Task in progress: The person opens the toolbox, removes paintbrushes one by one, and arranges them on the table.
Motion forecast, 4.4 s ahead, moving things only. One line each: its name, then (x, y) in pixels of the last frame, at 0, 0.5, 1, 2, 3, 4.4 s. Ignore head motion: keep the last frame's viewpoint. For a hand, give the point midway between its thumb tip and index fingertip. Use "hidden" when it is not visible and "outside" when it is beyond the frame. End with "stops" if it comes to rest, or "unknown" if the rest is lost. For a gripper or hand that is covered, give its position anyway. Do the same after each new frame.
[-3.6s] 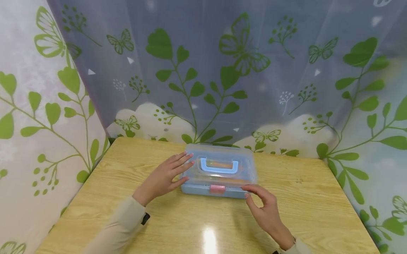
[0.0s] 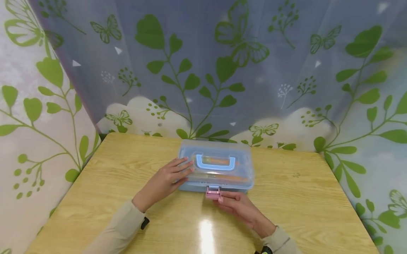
left hand: (191, 173) (191, 173) (191, 173) (192, 173) (192, 174) (188, 165)
right hand: (217, 193) (216, 195) (216, 196) (230, 190) (243, 175) (246, 171)

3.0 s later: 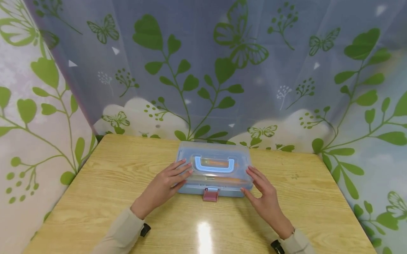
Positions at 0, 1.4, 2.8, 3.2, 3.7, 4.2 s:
left hand: (190, 176) (187, 167) (175, 192) (173, 199) (174, 197) (175, 196)
right hand: (242, 177) (245, 172) (249, 158) (249, 151) (248, 144) (249, 138)

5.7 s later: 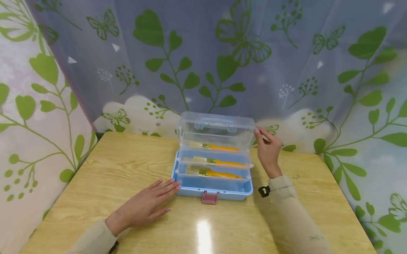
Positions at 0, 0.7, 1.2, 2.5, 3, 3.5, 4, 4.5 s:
blue toolbox with clear lid: (214, 165) (214, 166) (215, 168) (217, 180) stops
left hand: (177, 194) (177, 197) (177, 203) (175, 221) stops
right hand: (254, 128) (249, 132) (249, 134) (248, 147) (245, 150) (246, 150) (248, 152) (257, 149)

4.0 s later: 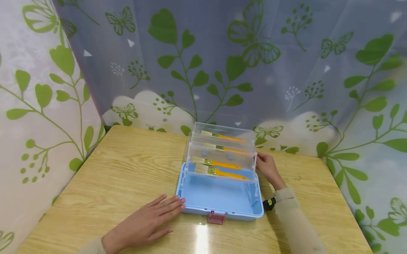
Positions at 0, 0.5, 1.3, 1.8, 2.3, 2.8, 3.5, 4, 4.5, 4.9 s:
right hand: (251, 151) (261, 148) (242, 156) (230, 160) (226, 166) stops

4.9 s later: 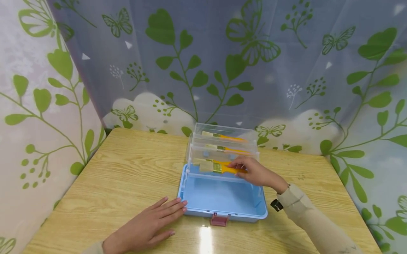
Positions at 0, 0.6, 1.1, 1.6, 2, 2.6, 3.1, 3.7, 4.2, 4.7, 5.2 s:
wide orange-handled paintbrush: (226, 169) (228, 166) (232, 164) (243, 162) (252, 161) (266, 162) (273, 166) (273, 179) (271, 182) (271, 184) (271, 188)
right hand: (229, 169) (233, 168) (236, 167) (245, 166) (253, 165) (264, 166) (271, 172) (271, 182) (270, 184) (268, 187) (268, 189)

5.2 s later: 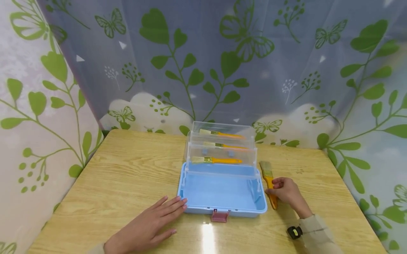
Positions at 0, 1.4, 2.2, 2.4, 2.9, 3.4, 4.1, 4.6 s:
medium orange-handled paintbrush: (217, 160) (217, 160) (217, 160) (217, 160) (217, 160) (216, 162) (218, 168) (220, 168)
right hand: (267, 184) (263, 179) (235, 156) (227, 156) (221, 152) (219, 160) (221, 167) (226, 168)

